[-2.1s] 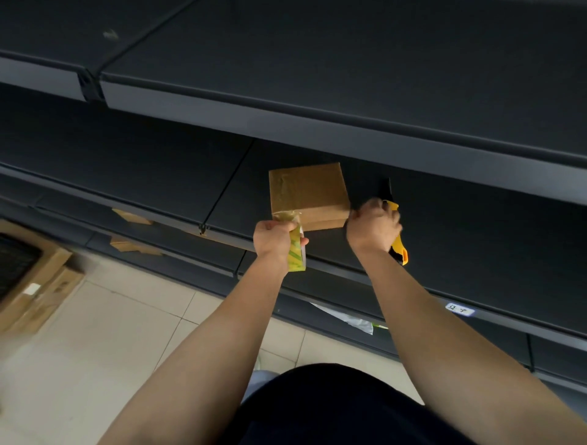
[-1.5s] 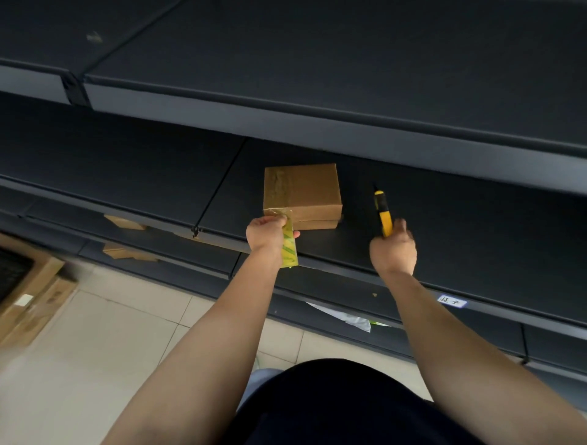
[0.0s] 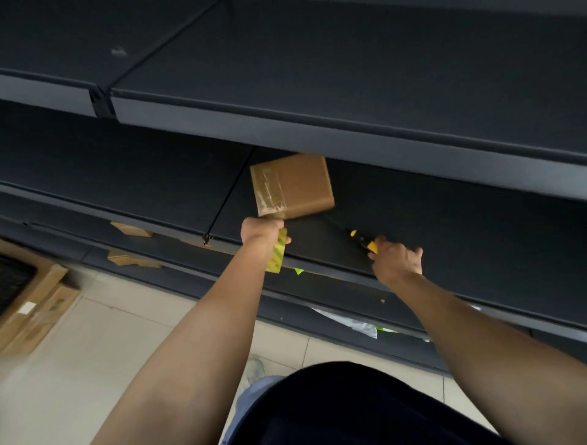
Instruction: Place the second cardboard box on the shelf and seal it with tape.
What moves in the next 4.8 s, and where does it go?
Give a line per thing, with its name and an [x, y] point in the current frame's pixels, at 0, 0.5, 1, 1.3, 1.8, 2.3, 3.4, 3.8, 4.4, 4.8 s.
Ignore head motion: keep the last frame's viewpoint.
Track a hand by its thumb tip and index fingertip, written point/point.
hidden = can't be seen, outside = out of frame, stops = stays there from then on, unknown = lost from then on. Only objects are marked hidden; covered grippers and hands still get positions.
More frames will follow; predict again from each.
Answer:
small cardboard box with shipping label: [293, 186] [293, 186] [273, 184] [272, 189] [275, 189] [275, 189] [275, 189] [275, 188] [277, 190] [279, 196]
yellow-green tape roll: [276, 250] [283, 248] [266, 246] [243, 263] [272, 253] [284, 249] [314, 237] [345, 233] [346, 232] [349, 230]
yellow and black utility knife: [371, 245] [351, 237] [354, 239] [356, 241] [360, 244] stops
left hand: [282, 226]/[280, 228] [287, 225]/[282, 227] [270, 223]/[269, 224] [251, 241]/[251, 242] [269, 235]/[269, 232] [283, 228]/[281, 231] [292, 243]/[283, 249] [247, 203]/[243, 192] [287, 236]/[273, 222] [282, 235]/[283, 217]
right hand: [375, 253]/[380, 248] [341, 242]/[368, 230] [272, 207]/[266, 185] [271, 203]/[266, 185] [259, 237]/[273, 260] [277, 243]/[289, 257] [306, 251]/[308, 246] [342, 250]/[343, 237] [295, 204]/[298, 211] [336, 241]/[344, 239]

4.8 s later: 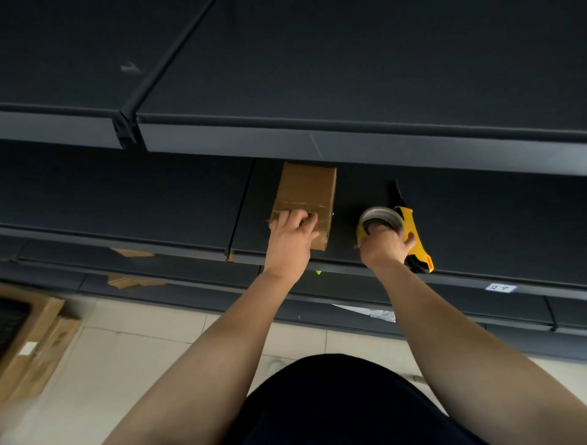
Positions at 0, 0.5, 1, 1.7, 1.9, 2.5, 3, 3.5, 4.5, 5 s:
yellow-green tape roll: [380, 227] [362, 196] [359, 211] [355, 212] [372, 221] [366, 221] [354, 229] [353, 230] [335, 232] [296, 214]
left hand: [312, 241]/[310, 222] [362, 208]/[345, 182] [347, 208]/[346, 212] [331, 200]/[334, 210] [307, 193]/[309, 196] [247, 201]/[251, 204] [263, 226]/[267, 222] [281, 194]/[276, 207] [275, 211]/[269, 219] [266, 197]/[274, 204]
right hand: [366, 239]/[371, 235] [370, 210]/[358, 196] [351, 206]/[349, 201] [336, 224]/[350, 221] [346, 203]/[358, 203] [332, 203]/[356, 214] [330, 215]/[341, 222] [329, 216]/[337, 219] [301, 208]/[324, 230] [269, 182]/[285, 215]

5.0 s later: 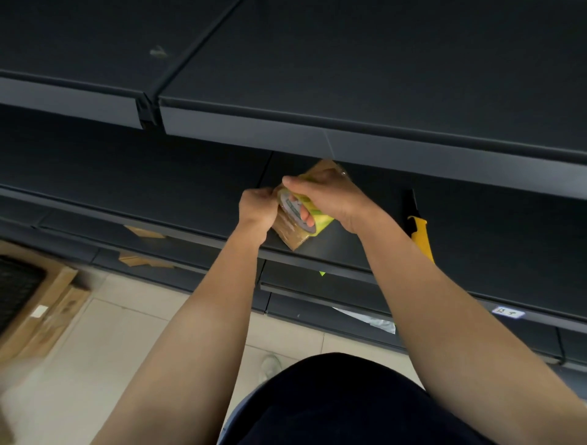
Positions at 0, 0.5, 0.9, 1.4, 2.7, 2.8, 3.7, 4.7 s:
small cardboard box with shipping label: [309, 200] [312, 205] [338, 215] [327, 208] [314, 210] [314, 210] [335, 204] [308, 198]
yellow-green tape roll: [304, 211] [343, 276] [341, 285] [335, 279] [341, 269] [340, 267] [365, 252] [334, 249]
left hand: [277, 192]/[284, 199] [279, 183]/[284, 193] [317, 202]/[286, 214] [330, 220]/[294, 198] [286, 197]/[282, 200] [301, 202]/[283, 200] [327, 206]/[301, 202] [318, 208]/[276, 192]
right hand: [280, 177]/[293, 211] [317, 242]/[337, 275] [314, 254]/[331, 276] [317, 239]/[337, 269] [316, 239]/[342, 261] [316, 239]/[339, 258] [340, 215]/[364, 252] [309, 219]/[333, 239]

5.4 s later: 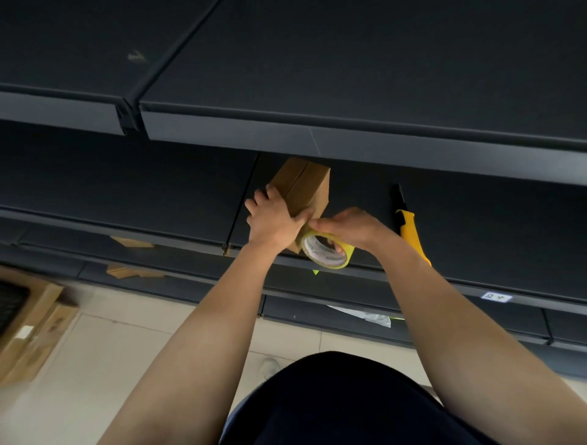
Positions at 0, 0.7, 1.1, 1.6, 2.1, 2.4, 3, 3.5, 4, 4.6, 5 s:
small cardboard box with shipping label: [299, 197] [296, 206] [300, 211] [298, 201] [288, 197] stops
yellow-green tape roll: [327, 248] [380, 249] [362, 258] [341, 259] [336, 260] [331, 254] [315, 260] [299, 264] [293, 258] [271, 258] [274, 261]
yellow and black utility knife: [409, 232] [409, 232] [409, 232] [409, 232] [409, 232] [409, 232] [410, 224] [366, 223] [348, 210] [360, 220] [363, 232]
left hand: [312, 209]/[268, 184] [278, 189]/[260, 205] [275, 197]/[275, 212] [294, 207]/[266, 202] [308, 225]/[291, 242] [312, 236]/[307, 242] [310, 234]/[300, 241] [298, 238]/[287, 245] [288, 231]/[280, 236] [270, 230]/[265, 234] [277, 232]/[269, 237]
right hand: [307, 219]/[327, 243] [336, 219]/[377, 232] [324, 232]/[357, 229] [315, 227]/[339, 235] [314, 232]/[327, 241] [318, 220]/[323, 240] [400, 242]/[420, 226] [361, 226]/[347, 217] [344, 223]/[338, 200] [365, 230]/[359, 209] [357, 230]/[359, 211]

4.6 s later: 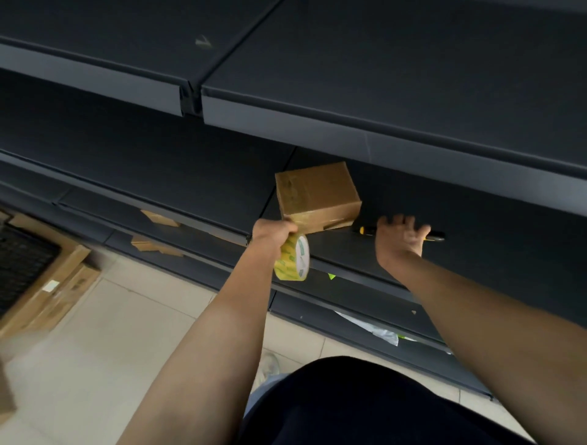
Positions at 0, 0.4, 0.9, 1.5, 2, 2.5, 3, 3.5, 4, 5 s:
yellow-green tape roll: [293, 257] [295, 260] [272, 271] [316, 247] [389, 246] [435, 257] [459, 266] [480, 278] [483, 271] [482, 272]
yellow and black utility knife: [390, 233] [391, 246] stops
left hand: [296, 229]/[290, 232] [303, 232]/[294, 236] [285, 243]/[275, 242] [318, 225]/[318, 224] [379, 237]/[376, 239] [422, 251]/[422, 247] [445, 255]/[451, 251] [447, 277]/[450, 275] [435, 290]/[440, 292] [294, 200]/[284, 203]
right hand: [392, 244]/[388, 222] [384, 242]/[388, 224] [325, 225]/[293, 191] [313, 244]/[316, 254] [389, 257]/[382, 251] [440, 268]/[435, 260] [464, 278]/[456, 273] [474, 297]/[467, 278] [472, 305]/[471, 283] [314, 196]/[321, 203]

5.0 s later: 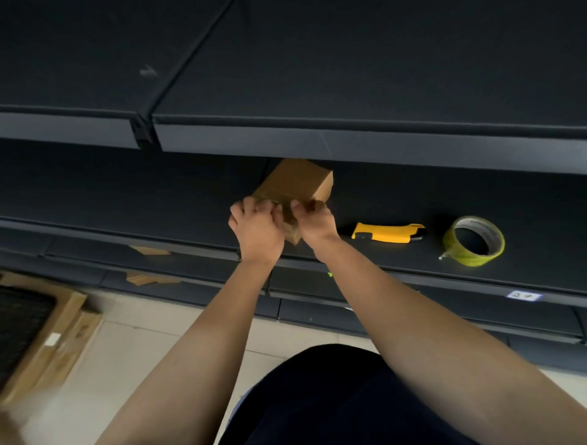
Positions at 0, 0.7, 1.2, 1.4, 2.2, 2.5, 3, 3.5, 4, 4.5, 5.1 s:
small cardboard box with shipping label: [293, 193] [285, 199] [280, 200] [282, 198] [285, 205] [286, 207] [295, 207] [268, 206] [224, 338] outside outside
left hand: [276, 206]/[267, 211] [262, 192]/[258, 205] [248, 198]/[262, 215] [244, 198]/[260, 207] [262, 210]/[264, 208] [270, 210]/[268, 228] [277, 216]/[278, 216] [264, 245]/[241, 225] [220, 405]/[185, 364] unknown
right hand: [295, 199]/[304, 204] [301, 198]/[297, 209] [301, 201]/[294, 216] [311, 207]/[304, 215] [297, 204]/[297, 217] [319, 218]/[314, 219] [307, 224]/[315, 219] [271, 238]/[280, 223] [231, 406]/[255, 349] outside outside

